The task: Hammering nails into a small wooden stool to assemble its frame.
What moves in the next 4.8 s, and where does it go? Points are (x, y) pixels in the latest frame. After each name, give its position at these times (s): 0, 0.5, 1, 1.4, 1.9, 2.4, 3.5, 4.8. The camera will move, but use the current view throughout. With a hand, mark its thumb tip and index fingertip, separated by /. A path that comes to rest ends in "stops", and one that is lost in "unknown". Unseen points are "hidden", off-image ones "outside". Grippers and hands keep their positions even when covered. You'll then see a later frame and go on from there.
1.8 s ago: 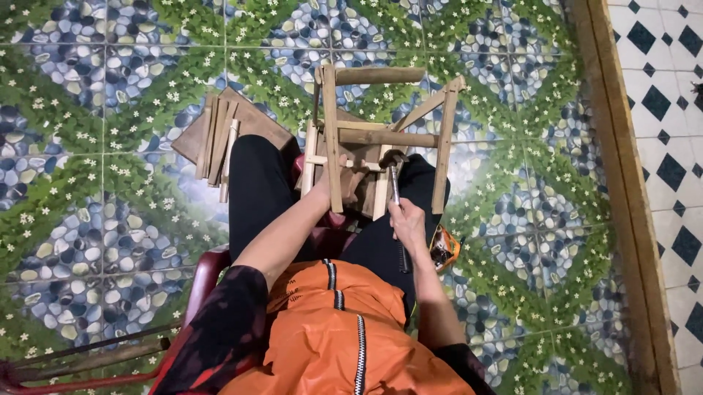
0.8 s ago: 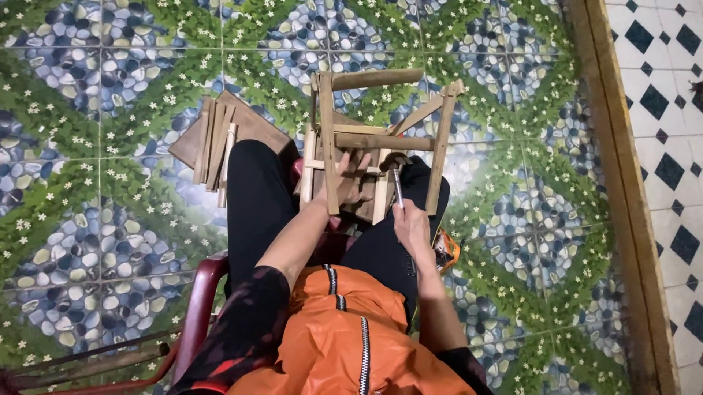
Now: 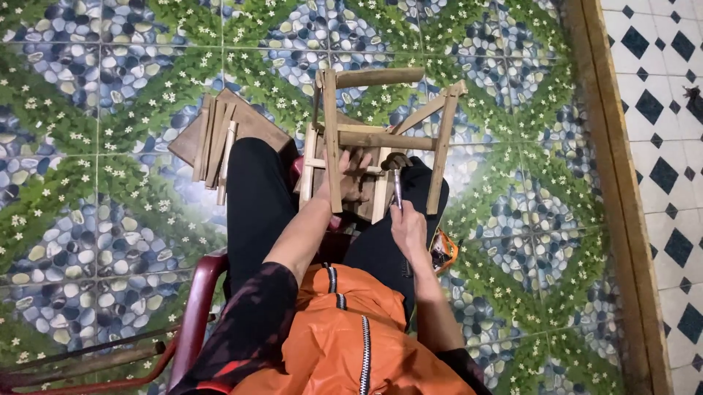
right hand: (395, 207)/(396, 209) (394, 212)/(397, 204) (395, 225)/(398, 210) (395, 227)/(401, 212) (395, 227)/(397, 216) (394, 225)/(395, 216) (387, 222)/(392, 221) (394, 221)/(397, 220)

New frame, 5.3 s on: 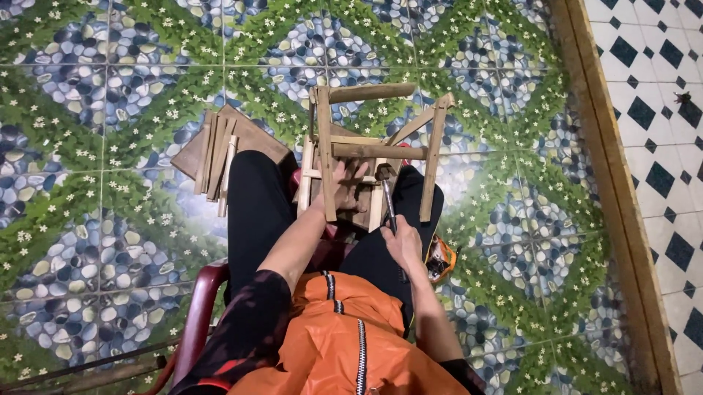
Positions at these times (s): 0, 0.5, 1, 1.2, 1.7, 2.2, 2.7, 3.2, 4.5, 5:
left hand: (367, 214)/(368, 166) (363, 211)/(371, 167) (357, 197)/(368, 165) (368, 198)/(372, 168) (361, 204)/(369, 165) (365, 222)/(370, 165) (369, 220)/(371, 162) (359, 207)/(369, 162) (323, 165)/(301, 169) (373, 199)/(351, 173)

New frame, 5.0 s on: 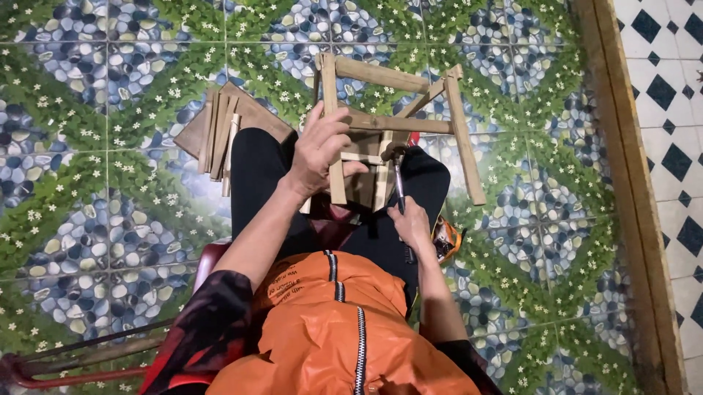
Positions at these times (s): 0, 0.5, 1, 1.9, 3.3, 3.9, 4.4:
claw hammer: (400, 193) (398, 193) (408, 187) (398, 197) (418, 192) (407, 185) (401, 190)
left hand: (370, 172)/(348, 145) (369, 163)/(345, 148) stops
right hand: (390, 209)/(397, 212) (391, 208)/(399, 210) (395, 202)/(402, 207) (388, 212)/(396, 216) (405, 210)/(413, 214) (395, 202)/(404, 206) (390, 204)/(399, 208)

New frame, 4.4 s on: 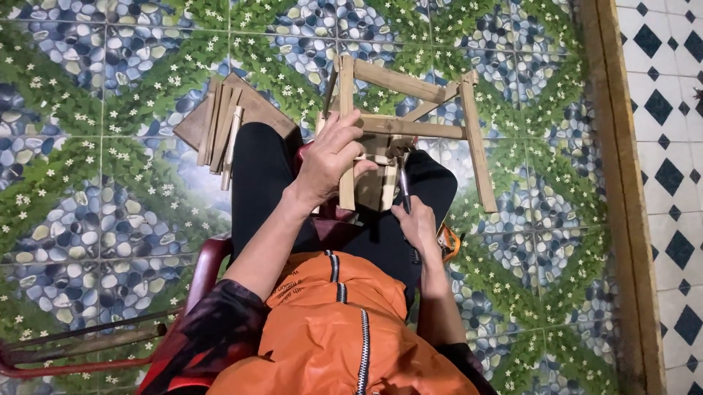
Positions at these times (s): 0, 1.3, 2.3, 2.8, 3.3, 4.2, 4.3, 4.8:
claw hammer: (405, 193) (404, 218) (412, 208) (408, 205) (407, 203) (410, 200) (410, 197) (408, 204)
left hand: (379, 164)/(360, 154) (376, 157)/(357, 152) (371, 163)/(354, 129) (336, 212)/(318, 163) (309, 199)/(317, 155) (363, 206)/(374, 165) (352, 198)/(372, 166) (369, 212)/(377, 168)
right hand: (394, 206)/(402, 211) (394, 238)/(401, 242) (401, 224)/(405, 228) (399, 224)/(404, 230) (398, 223)/(404, 229) (400, 212)/(406, 217) (400, 210)/(406, 216) (402, 216)/(407, 223)

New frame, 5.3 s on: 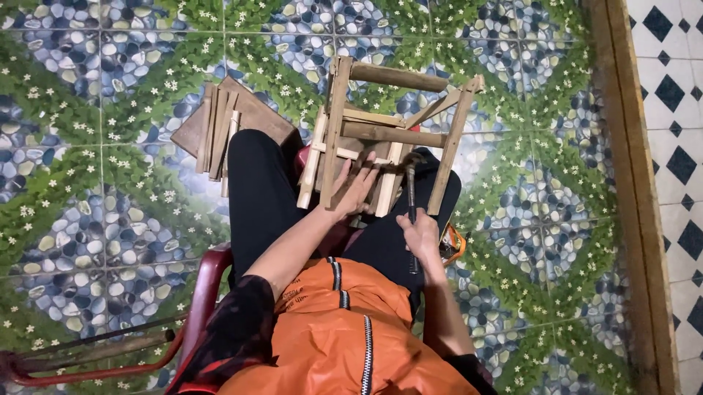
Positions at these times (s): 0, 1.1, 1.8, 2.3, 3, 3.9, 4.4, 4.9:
left hand: (371, 208)/(378, 165) (377, 166)/(377, 152) (366, 184)/(380, 169) (373, 185)/(383, 158) (366, 187)/(379, 166) (369, 184)/(381, 163) (374, 192)/(372, 151) (377, 191)/(373, 150)
right hand: (400, 218)/(405, 224) (397, 225)/(400, 230) (399, 225)/(402, 229) (399, 219)/(405, 220) (397, 212)/(397, 213) stops

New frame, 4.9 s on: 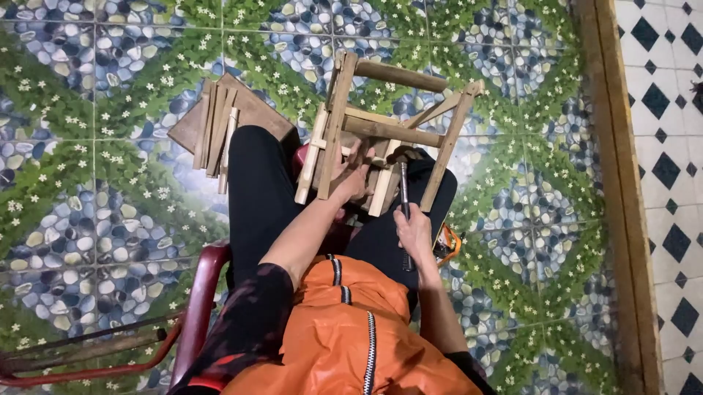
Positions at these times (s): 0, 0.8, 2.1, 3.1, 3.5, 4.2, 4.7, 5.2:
claw hammer: (404, 197) (408, 194) (430, 185) (431, 184) (427, 185) (432, 185) (432, 185) (464, 207)
right hand: (397, 213)/(397, 213) (403, 211)/(402, 217) (427, 197)/(425, 198) (433, 198)/(432, 191) (432, 200)/(432, 195) (433, 197)/(431, 193) (431, 198)/(429, 193) (452, 230)/(452, 229)

